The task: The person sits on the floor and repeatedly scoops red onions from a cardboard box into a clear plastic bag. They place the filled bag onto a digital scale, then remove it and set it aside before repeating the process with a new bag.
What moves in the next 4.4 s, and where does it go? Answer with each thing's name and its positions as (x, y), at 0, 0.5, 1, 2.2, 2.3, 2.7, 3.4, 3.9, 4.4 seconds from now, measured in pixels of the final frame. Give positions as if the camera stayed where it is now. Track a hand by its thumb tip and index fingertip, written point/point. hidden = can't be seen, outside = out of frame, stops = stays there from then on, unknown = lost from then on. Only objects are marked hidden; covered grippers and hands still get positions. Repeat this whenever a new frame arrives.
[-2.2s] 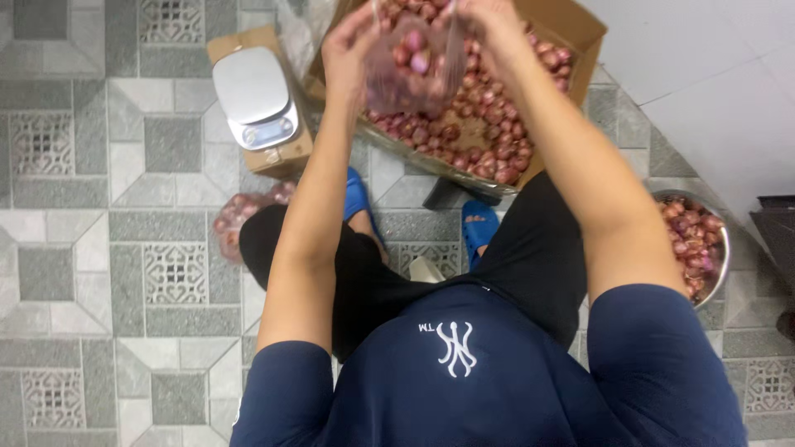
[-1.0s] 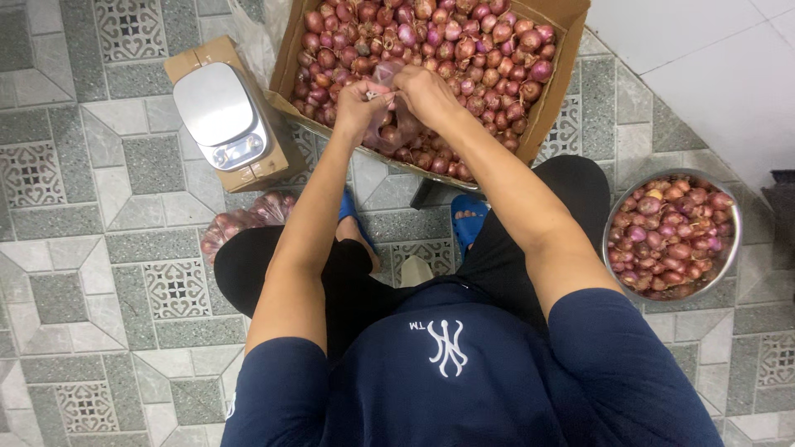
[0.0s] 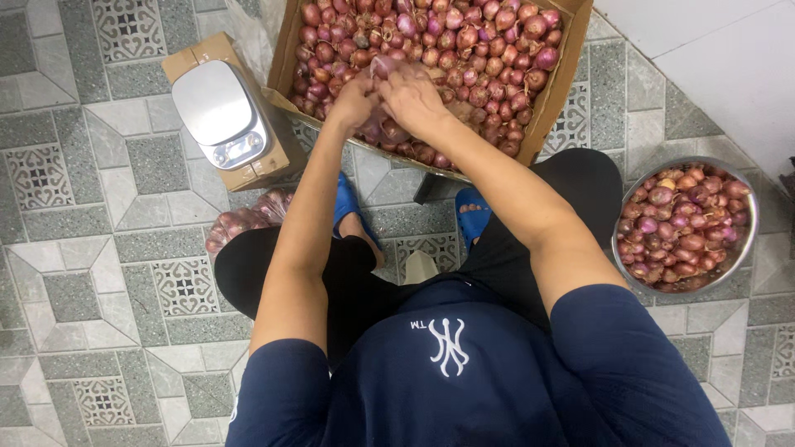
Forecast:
clear plastic bag of red onions: (388, 112) (390, 108) (389, 108) (390, 110) (390, 110) (390, 114) (392, 102) (389, 98) (227, 105)
left hand: (387, 90)/(393, 88) (371, 89)/(372, 77) (358, 91)/(355, 83) (387, 102)/(392, 92) (388, 104)/(394, 97) (391, 103)/(388, 99) (384, 97)/(387, 85) (375, 47)/(374, 44) (225, 53)/(212, 57)
right hand: (385, 106)/(384, 81) (401, 99)/(393, 80) (409, 111)/(406, 108) (395, 81)/(393, 88) (389, 84)/(391, 92) (388, 100)/(387, 95) (406, 95)/(399, 89) (393, 57)/(391, 42) (288, 79)/(268, 57)

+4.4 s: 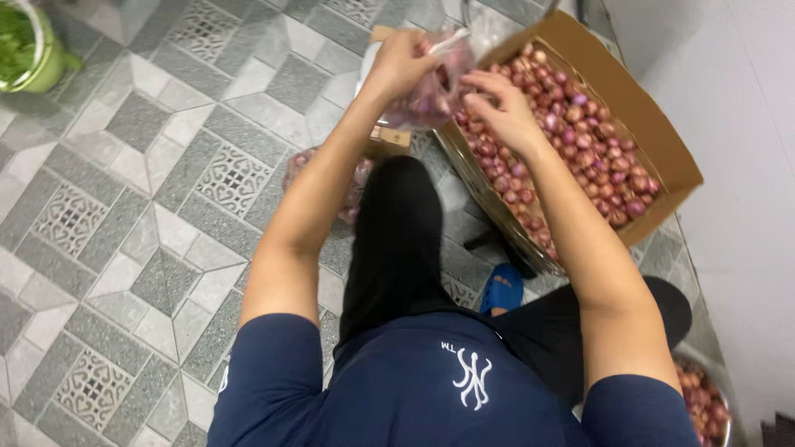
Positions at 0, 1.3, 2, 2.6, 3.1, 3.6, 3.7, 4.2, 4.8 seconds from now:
clear plastic bag of red onions: (427, 87) (334, 171) (315, 111) (328, 129) (323, 136) stops
clear plastic bag: hidden hidden hidden hidden hidden (440, 63) (440, 63) (441, 60) (483, 121)
left hand: (436, 61)/(424, 57) (320, 152)/(317, 156) (314, 102)/(309, 107) (339, 99)/(325, 95) (432, 22)/(442, 15) (385, 43)/(394, 37) (381, 42)/(388, 38) (404, 45)/(400, 44) (495, 103)/(492, 86)
right hand: (466, 104)/(463, 82) (359, 188)/(354, 154) (315, 143)/(320, 118) (343, 115)/(343, 103) (450, 39)/(450, 29) (443, 89)/(436, 83) (438, 91)/(435, 85) (454, 81)/(447, 52) (480, 174)/(475, 151)

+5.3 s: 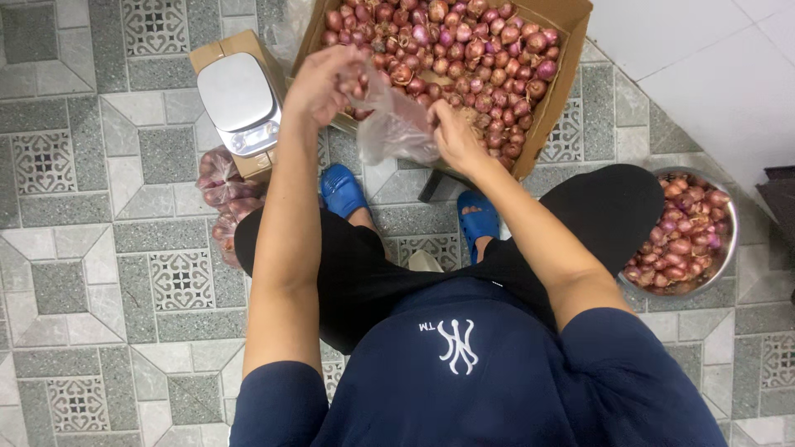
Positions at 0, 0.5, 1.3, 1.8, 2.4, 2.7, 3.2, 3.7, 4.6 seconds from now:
clear plastic bag: (395, 124) (413, 109) (396, 91) (395, 95) (394, 98) (391, 98) (399, 89) (395, 94) (397, 100)
left hand: (353, 49)/(360, 51) (388, 96)/(399, 67) (350, 71)/(347, 47) (358, 79)/(350, 52) (362, 82)/(352, 55) (360, 82)/(350, 56) (349, 78)/(349, 53) (348, 84)/(345, 73) (341, 93)/(341, 86)
right hand: (440, 129)/(431, 119) (387, 139)/(374, 99) (486, 95)/(481, 91) (469, 187)/(479, 160) (446, 171)/(482, 146) (433, 138)/(452, 124) (490, 97)/(482, 99) (436, 132)/(428, 118) (445, 99)/(447, 92)

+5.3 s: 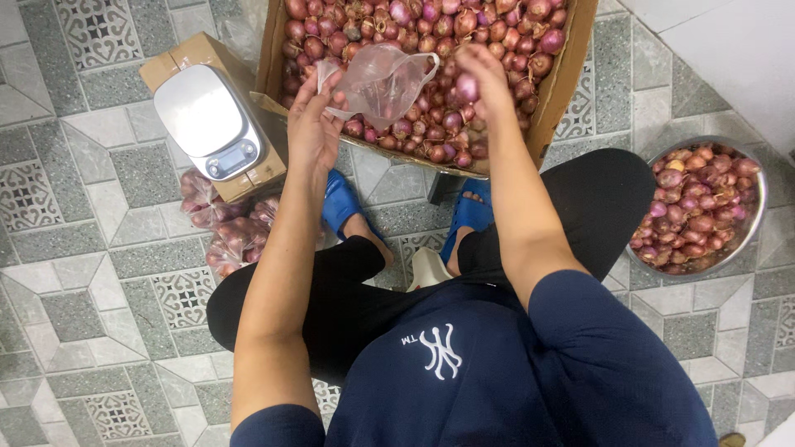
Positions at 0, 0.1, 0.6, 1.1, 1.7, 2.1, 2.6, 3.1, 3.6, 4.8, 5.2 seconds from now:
clear plastic bag: (379, 84) (377, 82) (364, 78) (359, 85) (360, 78) (357, 74) (348, 67) (356, 77) (348, 82) (357, 80) (359, 78)
handful of red onions: (467, 87) (471, 88) (375, 103) (374, 90) (378, 77) (354, 83) (342, 80) (348, 87) (340, 89) (349, 89) (348, 87)
left hand: (326, 90)/(323, 70) (324, 86)/(327, 69) (333, 80)/(333, 59) (326, 85)/(326, 62) (327, 74)/(321, 47) (324, 69)/(315, 41) (313, 68)/(310, 42) stops
right hand: (452, 55)/(451, 45) (475, 49)/(464, 34) (331, 91)/(333, 85) (350, 70)/(342, 67) (365, 47)/(361, 43) (338, 84)/(336, 69) (421, 40)/(407, 33) (443, 114)/(441, 106) (447, 100)/(448, 87) (444, 98)/(455, 75) (416, 69)/(418, 59)

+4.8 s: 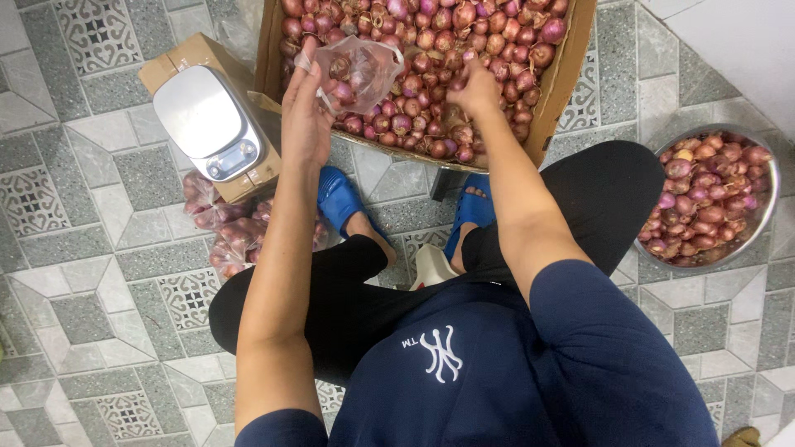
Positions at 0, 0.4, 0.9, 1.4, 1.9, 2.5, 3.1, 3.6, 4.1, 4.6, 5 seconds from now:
clear plastic bag: (355, 76) (357, 74) (354, 73) (351, 70) (350, 70) (351, 69) (346, 64) (350, 55) (340, 64) stops
handful of red onions: (457, 84) (451, 85) (441, 85) (427, 86) (363, 72) (381, 63) (374, 44) (362, 52) (349, 61) stops
left hand: (314, 69)/(311, 42) (315, 67)/(312, 41) (312, 65)/(310, 40) (314, 59)/(310, 34) (293, 51)/(306, 32) (299, 48)/(311, 28) (292, 46)/(304, 25) (291, 49)/(304, 29) (269, 57)/(289, 30) (266, 59)/(287, 33) (266, 64)/(287, 39)
right hand: (444, 92)/(455, 69) (415, 63)/(417, 53) (408, 83)/(416, 54) (444, 60)/(410, 66) (328, 65)/(351, 64) (363, 26)/(356, 28) (362, 12)/(356, 20) (313, 47)/(307, 36) (406, 15)/(400, 5) (391, 82)/(392, 41) (404, 64)/(405, 51)

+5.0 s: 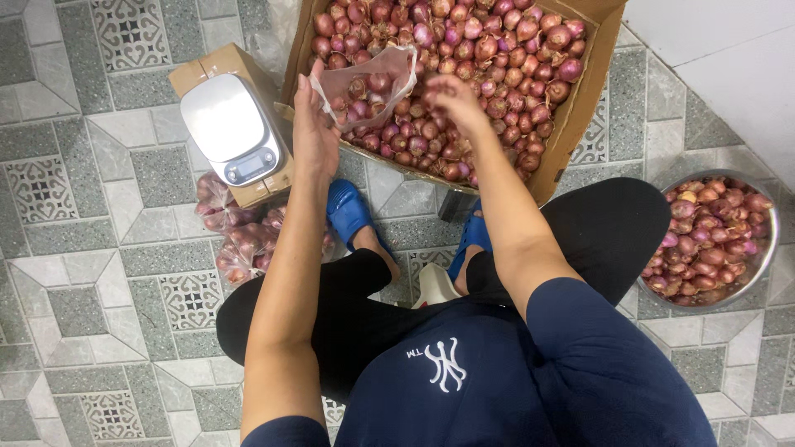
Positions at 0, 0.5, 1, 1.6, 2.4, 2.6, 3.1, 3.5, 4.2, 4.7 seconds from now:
handful of red onions: hidden hidden (432, 81) hidden hidden hidden hidden (419, 87) (386, 84) (364, 92)
left hand: (298, 81)/(319, 59) (294, 85)/(316, 65) (294, 87)/(315, 67) (292, 90)/(313, 70) (293, 87)/(313, 67) (291, 84)/(313, 64) (298, 81)/(317, 61) (306, 80)/(325, 59) (309, 63)/(326, 45) (314, 63)/(332, 47)
right hand: (424, 91)/(426, 78) (426, 91)/(403, 59) (421, 76)/(434, 63) (414, 58)/(417, 42) (429, 65)/(433, 73) (407, 91)/(413, 76) (401, 88)/(411, 69) (414, 73)/(404, 51) (370, 71)/(380, 61) (342, 76)/(363, 74)

